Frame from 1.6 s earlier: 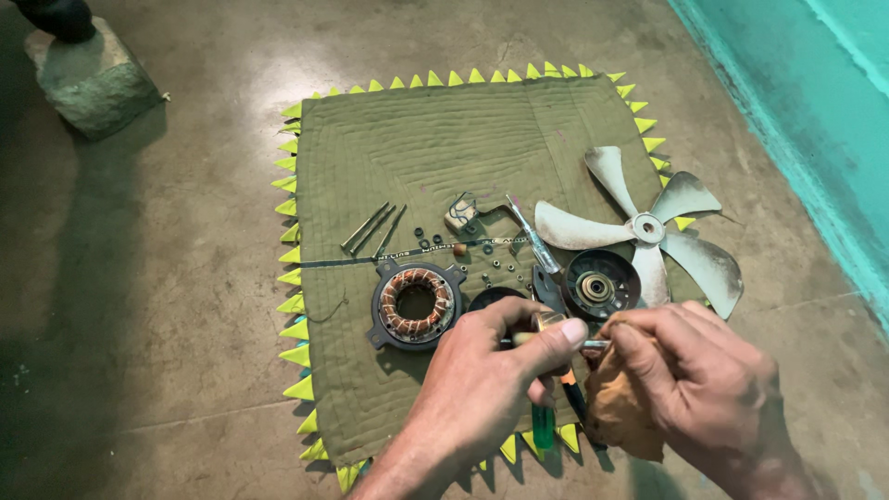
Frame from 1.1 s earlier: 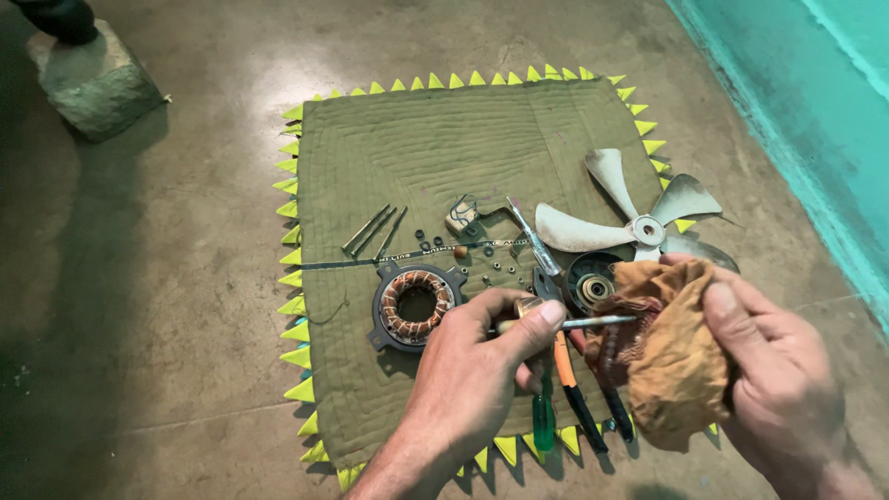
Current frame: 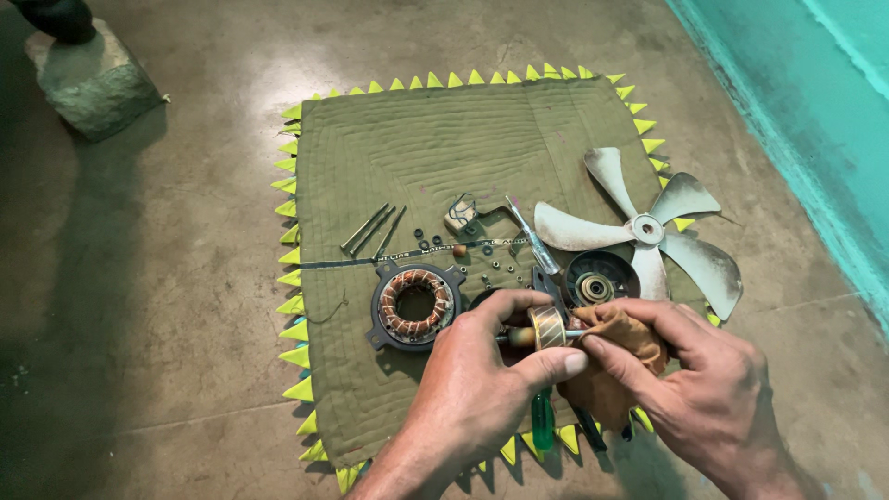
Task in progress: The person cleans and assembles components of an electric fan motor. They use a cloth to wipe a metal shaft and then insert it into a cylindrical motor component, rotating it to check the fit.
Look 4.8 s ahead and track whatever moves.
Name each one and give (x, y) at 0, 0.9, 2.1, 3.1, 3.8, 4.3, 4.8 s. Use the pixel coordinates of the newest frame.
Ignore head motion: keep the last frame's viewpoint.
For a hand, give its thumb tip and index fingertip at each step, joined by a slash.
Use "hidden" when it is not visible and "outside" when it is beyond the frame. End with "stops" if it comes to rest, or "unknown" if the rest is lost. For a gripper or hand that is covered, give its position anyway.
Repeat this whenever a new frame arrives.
metal motor rotor with shaft: (549, 328) (525, 319) (519, 308) (553, 313) (558, 301) (559, 304) (574, 317)
orange-brown cloth: (613, 360) (631, 351) (671, 369) (614, 358) (665, 369) stops
left hand: (575, 361)/(543, 307) (550, 364)/(533, 290) (538, 342)/(526, 274) (563, 348)/(560, 279) (542, 304)/(564, 282) (545, 307)/(564, 295) (576, 343)/(567, 302)
right hand: (598, 346)/(611, 306) (639, 336)/(633, 286) (645, 321)/(683, 295) (591, 376)/(596, 335) (587, 380)/(603, 316) (588, 362)/(605, 298) (601, 358)/(606, 317)

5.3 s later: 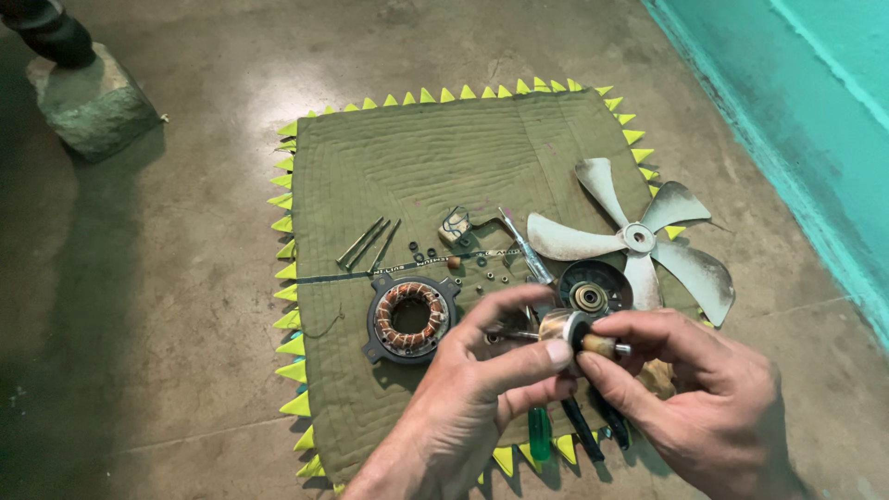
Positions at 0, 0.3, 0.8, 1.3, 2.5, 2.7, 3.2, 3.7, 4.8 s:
metal motor rotor with shaft: (564, 335) (560, 333) (560, 331) (555, 330) (556, 335) (536, 317) (512, 308) (530, 319) (563, 340)
orange-brown cloth: (653, 376) (653, 376) (653, 376) (653, 376) (653, 376) (653, 376) (616, 368) (619, 343) (614, 373)
left hand: (552, 352)/(544, 299) (559, 351)/(563, 305) (562, 350)/(565, 305) (561, 353)/(559, 303) (544, 330)/(559, 299) (526, 321)/(523, 280) (522, 334)/(495, 274) (544, 343)/(526, 292) (575, 374)/(556, 311)
right hand: (598, 369)/(605, 332) (592, 370)/(597, 331) (587, 366)/(596, 323) (590, 369)/(601, 332) (587, 371)/(593, 320) (626, 348)/(626, 303) (632, 376)/(632, 353) (630, 331)/(638, 275) (603, 361)/(608, 331)

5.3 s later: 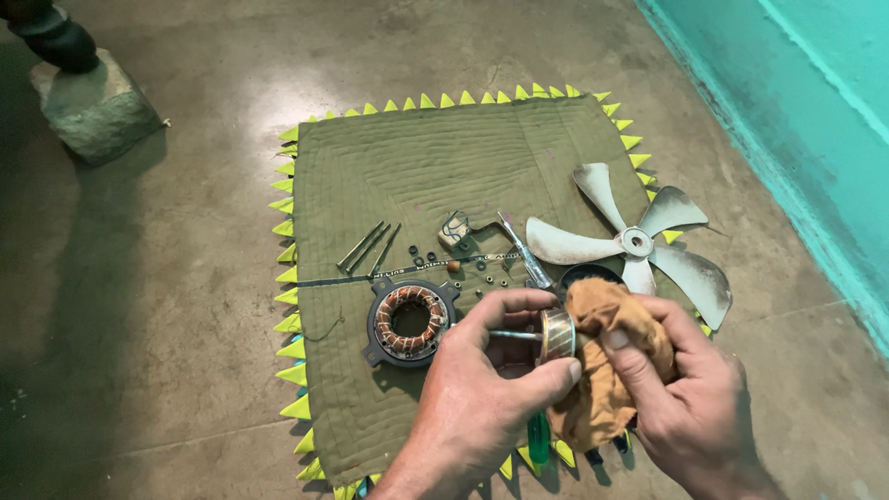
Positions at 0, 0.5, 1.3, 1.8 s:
metal motor rotor with shaft: (557, 336) (541, 321) (554, 335) (535, 334)
orange-brown cloth: (607, 361) (614, 356) (602, 384) (615, 373)
left hand: (571, 368)/(549, 307) (556, 346)/(541, 288) (567, 349)/(557, 308) (567, 361)/(539, 300)
right hand: (615, 340)/(610, 311) (629, 336)/(609, 294) (581, 368)/(598, 340) (601, 363)/(596, 322)

